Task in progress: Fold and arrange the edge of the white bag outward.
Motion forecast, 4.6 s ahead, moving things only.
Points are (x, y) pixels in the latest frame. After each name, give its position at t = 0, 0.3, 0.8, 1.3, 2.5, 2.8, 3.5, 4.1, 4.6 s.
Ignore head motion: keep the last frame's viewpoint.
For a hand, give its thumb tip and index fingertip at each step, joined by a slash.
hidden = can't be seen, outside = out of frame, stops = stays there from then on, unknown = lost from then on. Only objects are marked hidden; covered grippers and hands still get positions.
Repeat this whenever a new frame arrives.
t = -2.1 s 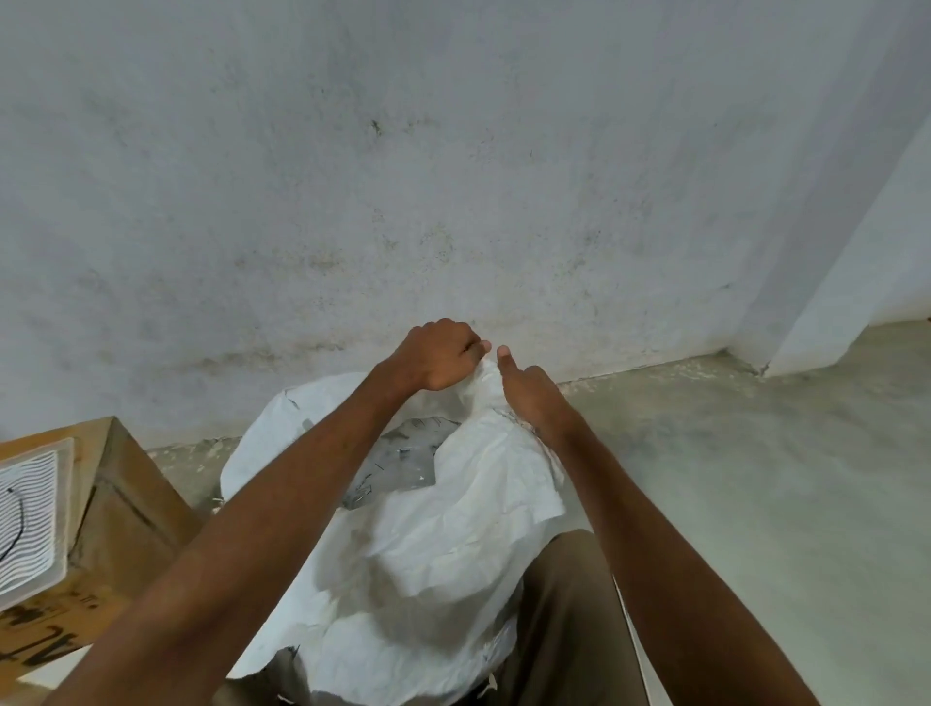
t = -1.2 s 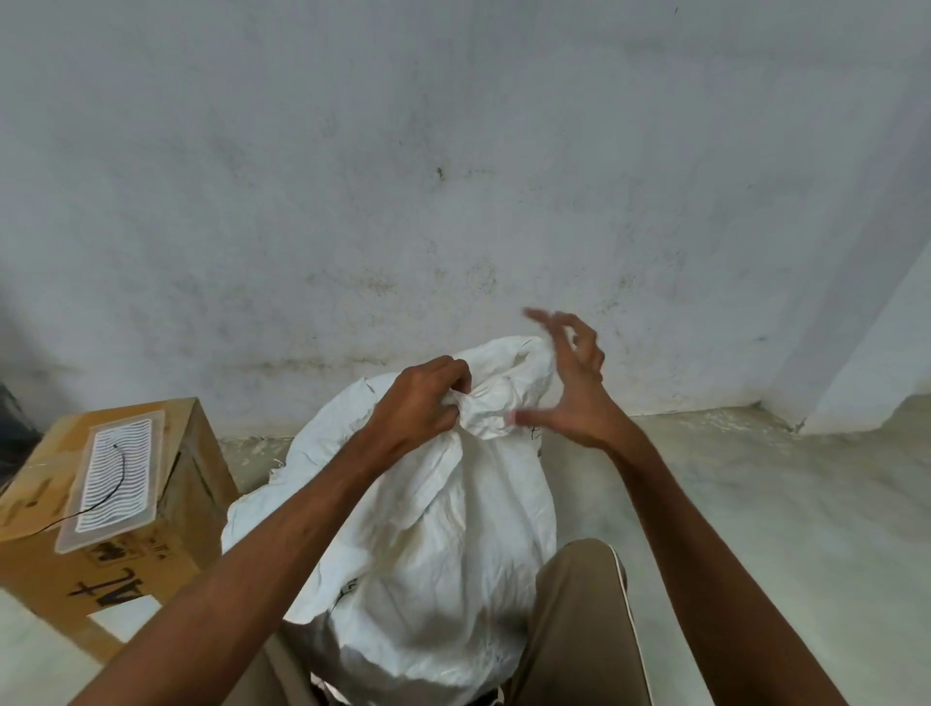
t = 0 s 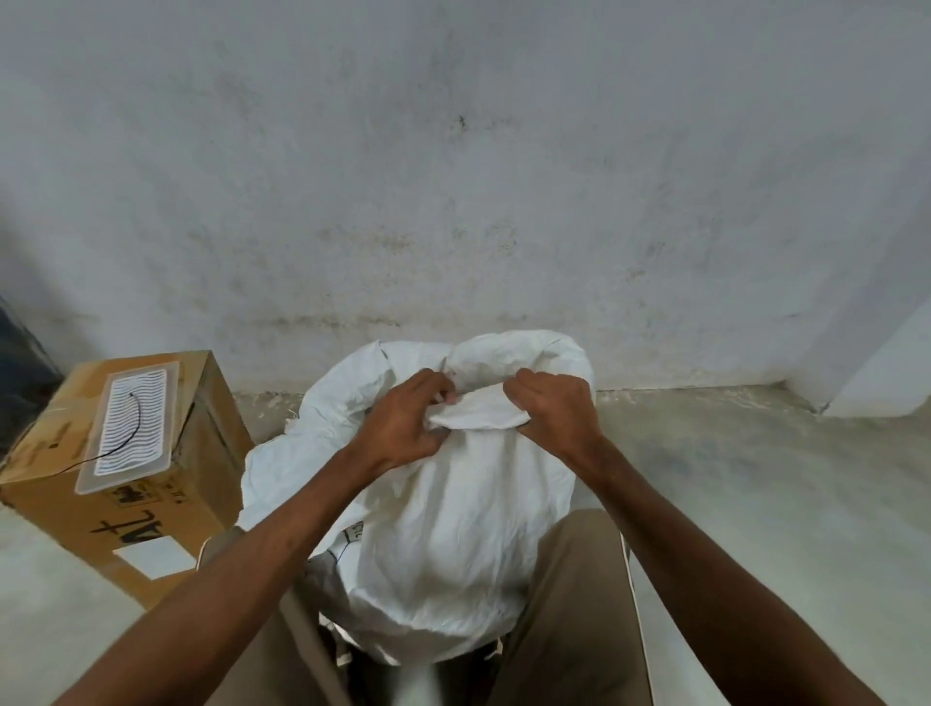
white woven sack: (429, 488) (419, 490) (418, 494) (427, 486) (413, 496) (416, 496) (406, 502) stops
left hand: (446, 429)/(452, 395) (424, 413)/(438, 423) (447, 447)/(450, 417) (452, 440)/(457, 397) (406, 403)/(420, 417) (431, 464)/(436, 396) (423, 465)/(443, 448) (363, 476)/(373, 481) (364, 484)/(341, 460)
right hand: (518, 406)/(518, 403) (483, 458)/(476, 394) (498, 431)/(482, 420) (549, 385)/(522, 373) (440, 481)/(439, 423) (476, 427)/(463, 413) (460, 476)/(457, 455) (436, 499)/(449, 455) (436, 502)/(427, 500)

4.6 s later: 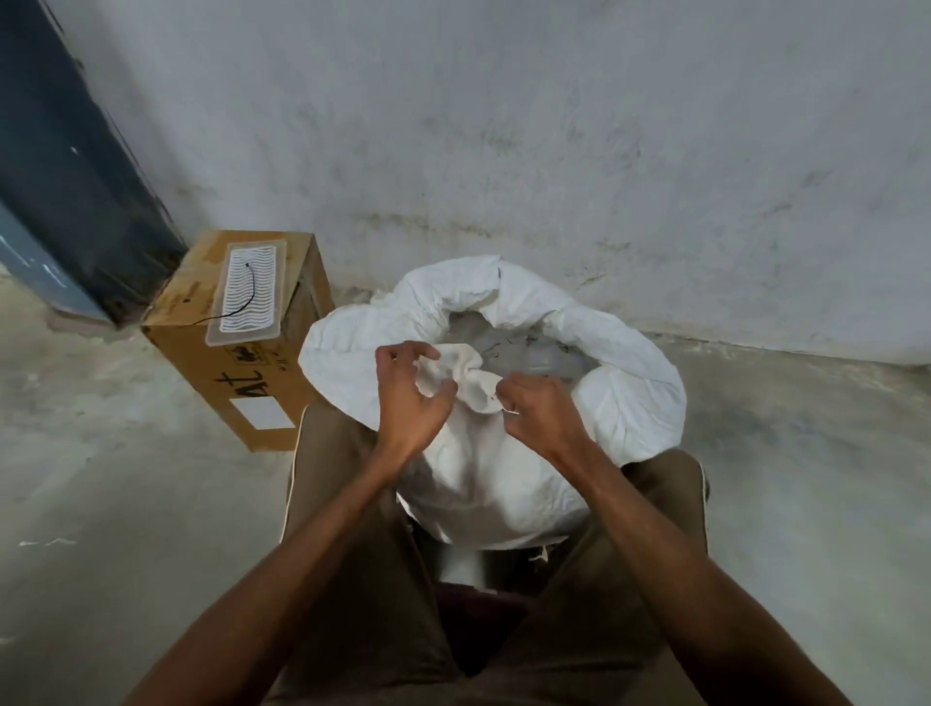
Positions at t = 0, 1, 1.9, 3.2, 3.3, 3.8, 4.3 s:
white woven sack: (492, 400) (498, 387) (503, 389) (509, 382) (507, 380) (495, 386) (492, 373)
left hand: (459, 381)/(439, 354) (417, 333)/(412, 356) (422, 320)/(400, 335) (355, 337)/(383, 339) (366, 330)/(392, 337) (392, 347)/(357, 312) (376, 350)/(390, 345)
right hand: (524, 412)/(517, 408) (449, 403)/(457, 375) (422, 388)/(420, 387) (419, 359)/(405, 332) (423, 360)/(387, 304) (395, 333)/(367, 302) (413, 344)/(368, 290)

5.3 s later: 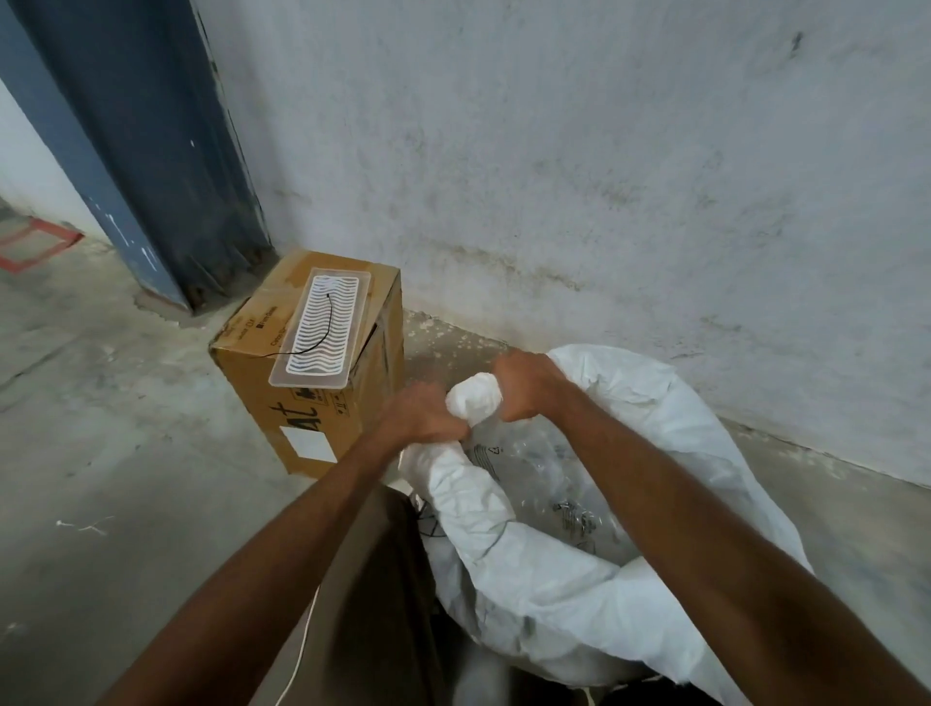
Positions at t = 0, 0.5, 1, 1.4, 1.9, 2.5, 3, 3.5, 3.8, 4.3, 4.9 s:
white woven sack: (582, 509) (589, 511) (590, 515) (587, 522) (577, 523) (572, 528) (582, 530) (572, 532) (565, 532) (566, 526) (568, 522)
left hand: (467, 437)/(449, 403) (471, 425)/(472, 419) (511, 420)/(504, 372) (496, 426)/(493, 404) (530, 416)/(528, 385) (542, 432)/(561, 378) (529, 423)/(526, 409) (579, 420)/(586, 392) (577, 432)/(565, 417) (619, 443)/(619, 421) (654, 467)/(682, 431)
right hand: (511, 416)/(514, 399) (532, 439)/(502, 369) (551, 421)/(546, 406) (556, 418)/(551, 374) (549, 427)/(546, 411) (592, 432)/(586, 426) (595, 446)/(625, 404) (603, 447)/(612, 428) (633, 469)/(656, 443) (629, 481)/(643, 456) (665, 462)/(664, 449)

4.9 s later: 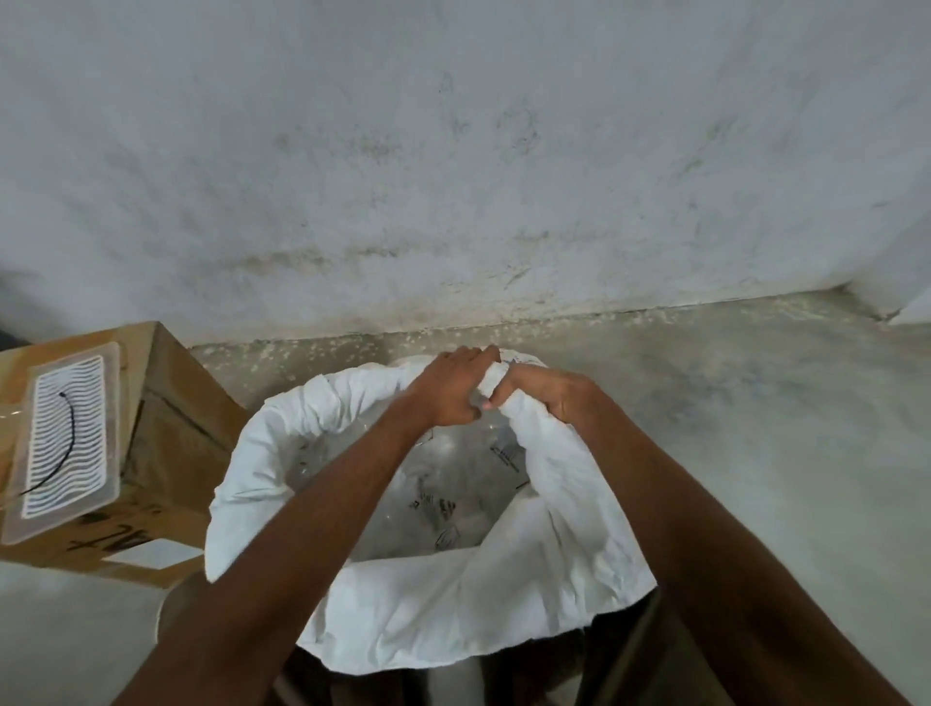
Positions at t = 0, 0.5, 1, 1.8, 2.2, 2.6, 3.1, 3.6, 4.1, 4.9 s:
white woven sack: (422, 509) (421, 514) (418, 518) (423, 510) (418, 525) (424, 543) (418, 554) (435, 529) (430, 548) (429, 536)
left hand: (482, 414)/(494, 368) (486, 426)/(508, 364) (483, 411)/(489, 381) (533, 402)/(550, 366) (524, 487)/(520, 412) (506, 458)/(505, 411) (551, 539)/(523, 432) (482, 442)/(478, 412) (511, 470)/(499, 429) (501, 536)/(478, 435)
right hand: (483, 408)/(485, 393) (516, 425)/(516, 408) (529, 446)/(549, 425) (544, 418)/(546, 413) (551, 388)/(525, 390) (538, 411)/(590, 457) (556, 404)/(536, 396) (530, 457)/(586, 369) (533, 434)/(536, 413) (556, 487)/(534, 452)

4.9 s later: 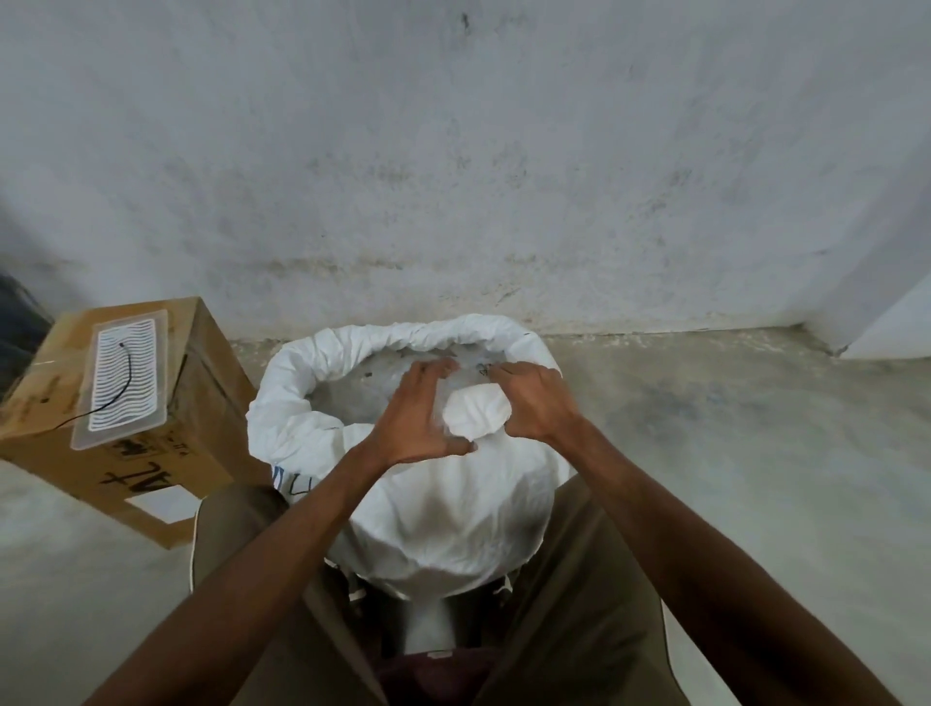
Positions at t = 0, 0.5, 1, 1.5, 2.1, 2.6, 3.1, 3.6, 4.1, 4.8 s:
left hand: (475, 449)/(462, 376) (461, 448)/(465, 424) (455, 494)/(440, 440) (426, 497)/(439, 492) (361, 504)/(377, 500) (363, 530)/(391, 483) (350, 500)/(359, 477) (312, 450)/(276, 443) (281, 468)/(305, 459) (284, 457)/(300, 455)
right hand: (520, 422)/(505, 395) (498, 469)/(477, 404) (509, 478)/(494, 456) (474, 498)/(461, 450) (467, 519)/(460, 479) (425, 501)/(419, 482) (388, 532)/(389, 476) (390, 512)/(379, 485) (324, 517)/(346, 476) (331, 525)/(331, 496)

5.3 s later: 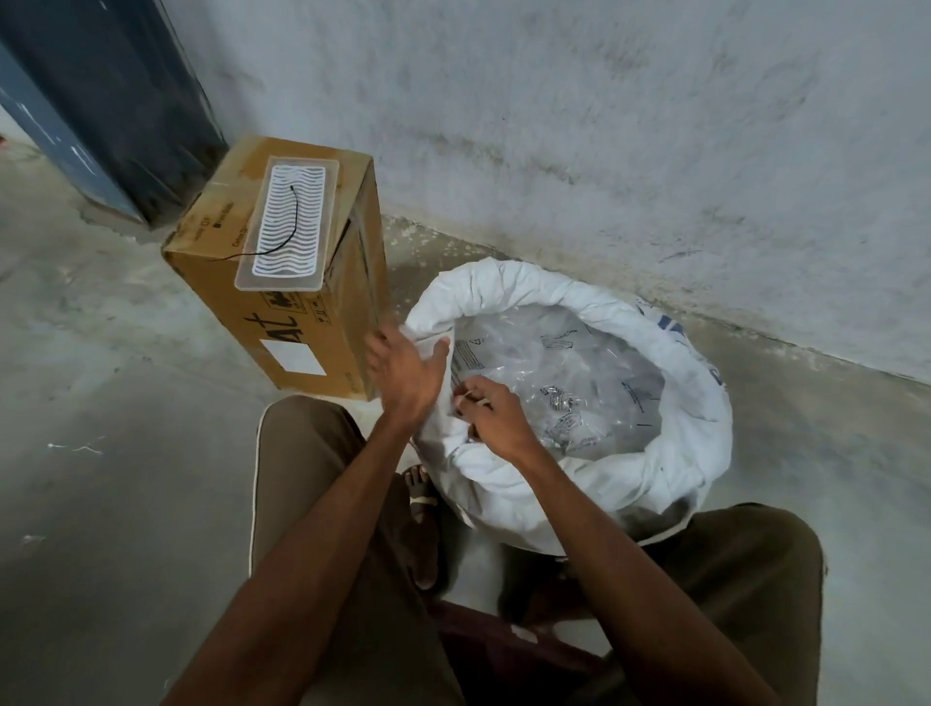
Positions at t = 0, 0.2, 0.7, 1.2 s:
left hand: (447, 341)/(392, 324) (458, 308)/(430, 285) (497, 264)/(493, 263) (563, 267)/(541, 255)
right hand: (457, 404)/(454, 401) (500, 355)/(491, 342) (556, 274)/(560, 275) (576, 272)/(562, 284)

